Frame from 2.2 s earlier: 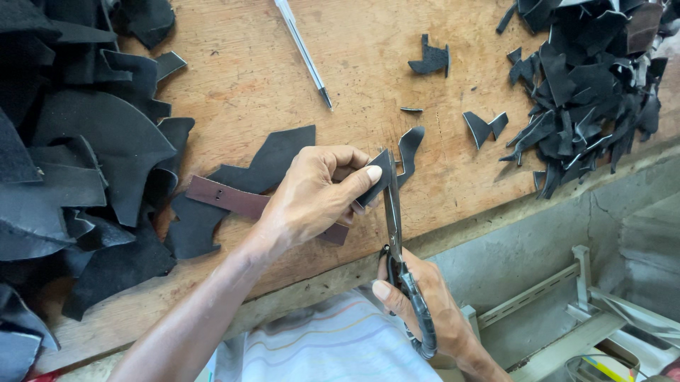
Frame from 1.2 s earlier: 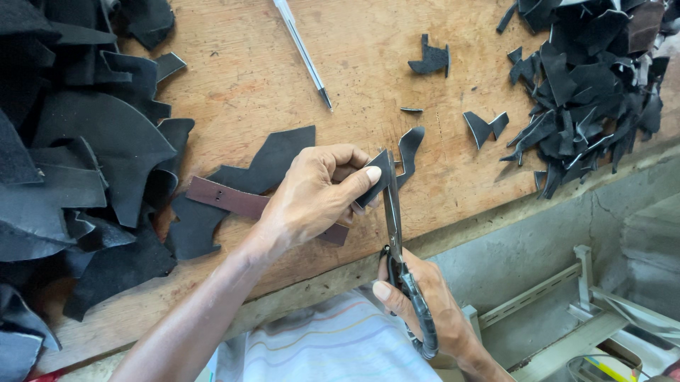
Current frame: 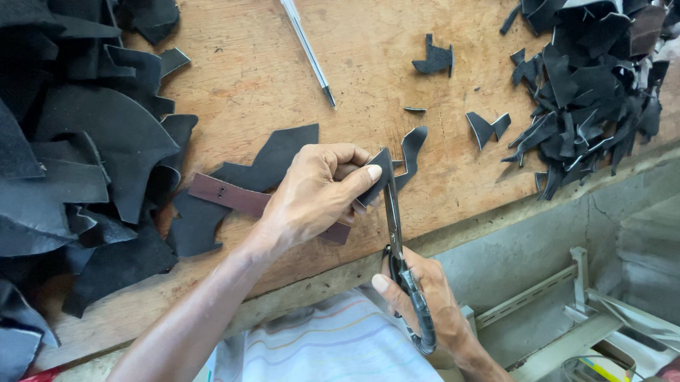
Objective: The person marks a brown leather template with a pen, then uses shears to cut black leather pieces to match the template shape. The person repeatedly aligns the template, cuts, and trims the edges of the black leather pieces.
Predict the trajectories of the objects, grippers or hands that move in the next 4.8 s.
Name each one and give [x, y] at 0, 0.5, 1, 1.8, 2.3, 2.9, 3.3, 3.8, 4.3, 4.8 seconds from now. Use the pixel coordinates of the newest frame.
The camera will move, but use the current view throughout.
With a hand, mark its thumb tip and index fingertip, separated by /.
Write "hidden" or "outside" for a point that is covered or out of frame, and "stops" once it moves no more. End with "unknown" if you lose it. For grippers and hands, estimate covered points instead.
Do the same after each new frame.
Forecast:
large black-handled shears: [397, 253] [397, 253] [401, 253] [473, 102] [495, 75] [504, 87] [585, 140] [583, 140] [442, 243] [406, 262]
small four-sided black leather piece: [378, 175] [377, 174] [385, 192] [356, 170] [379, 146] [367, 149] stops
long curved black leather piece: [256, 173] [256, 173] [256, 173] [256, 173] [256, 173] [304, 141] [315, 181] [428, 160] [323, 115] [322, 113]
zigzag black leather scrap: [411, 152] [411, 152] [411, 152] [411, 152] [457, 113] stops
thin tapered black leather scrap: hidden hidden hidden [391, 171] [433, 110] [422, 112] stops
left hand: [376, 170]/[382, 176] [377, 167]/[385, 175] [388, 183]/[390, 194] [348, 176]/[342, 178] [354, 149]/[332, 161] [297, 177]/[290, 142] [342, 181]/[367, 188] [421, 268]/[407, 209] [346, 151]/[341, 112] [354, 165]/[355, 121]
right hand: [376, 276]/[392, 287] [374, 277]/[390, 292] [379, 276]/[394, 288] [451, 149]/[480, 116] [471, 125]/[482, 108] [506, 141]/[513, 116] [465, 205]/[497, 170] [458, 187]/[488, 168] [422, 286]/[417, 276] [388, 315]/[392, 291]

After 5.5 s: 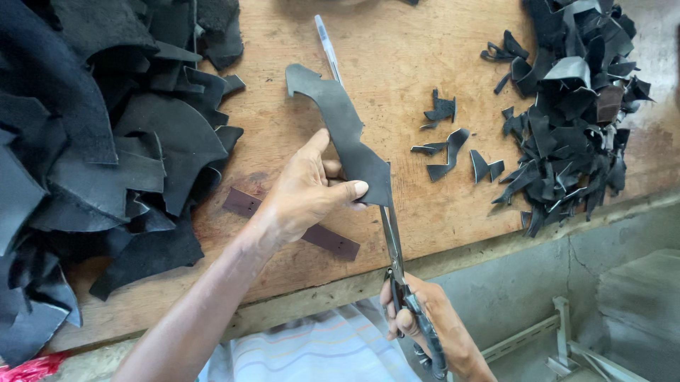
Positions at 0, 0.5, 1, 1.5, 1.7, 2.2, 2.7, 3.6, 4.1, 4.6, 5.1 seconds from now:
left hand: [363, 186]/[361, 136] [363, 184]/[360, 135] [365, 186]/[358, 126] [361, 182]/[352, 120] [362, 183]/[352, 119] [366, 182]/[354, 119] stops
right hand: [403, 314]/[387, 305] [412, 310]/[384, 306] [405, 304]/[381, 300] [399, 299]/[380, 297] [390, 298]/[383, 296] [391, 291]/[385, 298] [387, 302]/[391, 305] [383, 296]/[393, 296] [381, 290]/[391, 296] stops

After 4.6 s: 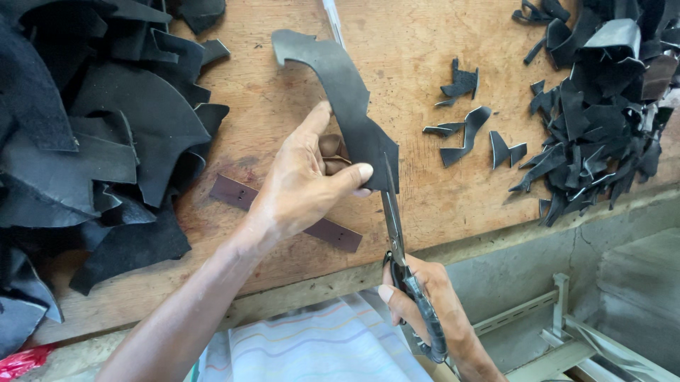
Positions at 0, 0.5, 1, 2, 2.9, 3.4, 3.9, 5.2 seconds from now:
long curved black leather piece: [351, 108] [351, 106] [354, 109] [361, 113] [360, 115] [365, 123] [363, 125] [376, 146]
left hand: [368, 169]/[358, 103] [365, 168]/[360, 103] [368, 168]/[359, 101] [375, 179]/[376, 114] [374, 168]/[376, 120] [375, 172]/[381, 140] [375, 169]/[381, 139] [377, 185]/[376, 150]
right hand: [384, 288]/[393, 296] [381, 285]/[389, 294] [383, 287]/[390, 293] [380, 285]/[393, 295] [377, 283]/[387, 294] [383, 277]/[386, 287] [378, 275]/[382, 286] [389, 289]/[398, 300]

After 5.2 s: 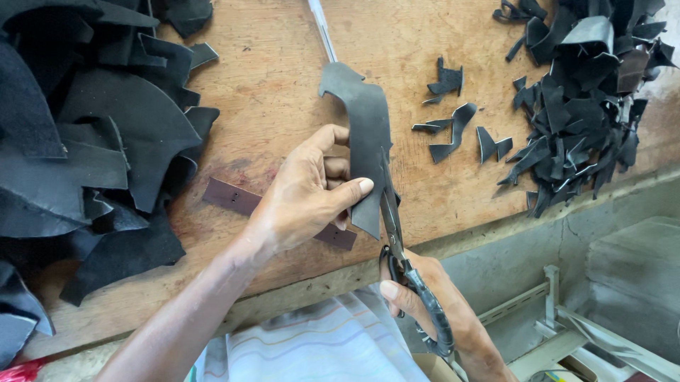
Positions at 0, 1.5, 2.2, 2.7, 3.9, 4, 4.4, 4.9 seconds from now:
large black-handled shears: [396, 250] [392, 251] [388, 252] [395, 261] [408, 282] stops
long curved black leather piece: [368, 143] [369, 142] [371, 143] [381, 165] [392, 196] [394, 197] [392, 196] [393, 204]
left hand: [370, 182]/[367, 148] [362, 170]/[360, 148] [364, 170]/[364, 148] [380, 193]/[379, 167] [387, 193]/[386, 185] [389, 193]/[391, 182] [386, 193]/[390, 183] [388, 182]/[385, 197]
right hand: [386, 284]/[395, 295] [377, 283]/[386, 295] [367, 281]/[380, 298] [373, 285]/[384, 292] [382, 292]/[383, 294] [380, 289]/[383, 295] stops

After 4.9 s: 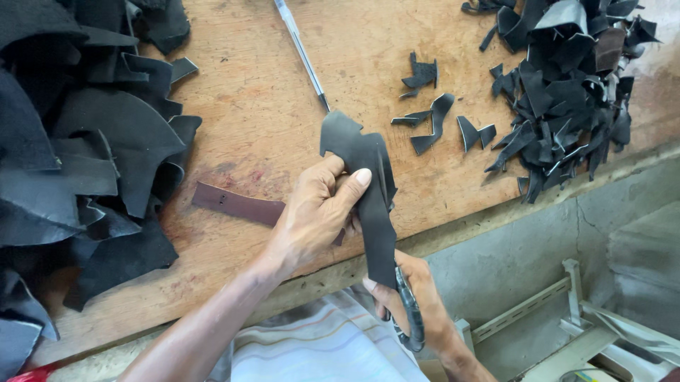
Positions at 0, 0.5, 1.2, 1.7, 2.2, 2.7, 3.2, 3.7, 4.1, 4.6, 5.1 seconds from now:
large black-handled shears: [399, 274] [401, 273] [401, 261] [400, 256] [438, 224] [433, 220] [448, 224] [441, 232] [475, 221] [443, 132] [444, 91]
long curved black leather piece: [372, 193] [380, 203] [339, 208] [333, 210] [415, 140] [373, 155] [384, 109] [399, 93] [399, 106] [333, 161] [305, 126]
left hand: [365, 172]/[364, 187] [378, 186]/[382, 200] [369, 183]/[382, 181] [363, 195]/[376, 191] [339, 193]/[380, 127] [426, 167]/[424, 160] [435, 146]/[427, 150] [430, 168]/[423, 175] [422, 174]/[414, 165] [326, 206]/[325, 181] [295, 156]/[289, 106]
right hand: [367, 281]/[373, 285] [372, 275]/[377, 279] [383, 302]/[399, 297] [384, 292]/[396, 292] [410, 258]/[413, 270] [408, 250]/[409, 255] [430, 269]/[429, 268] [423, 266]/[432, 267] [439, 233]/[450, 240] [420, 166]/[445, 160] [414, 129]/[451, 119]

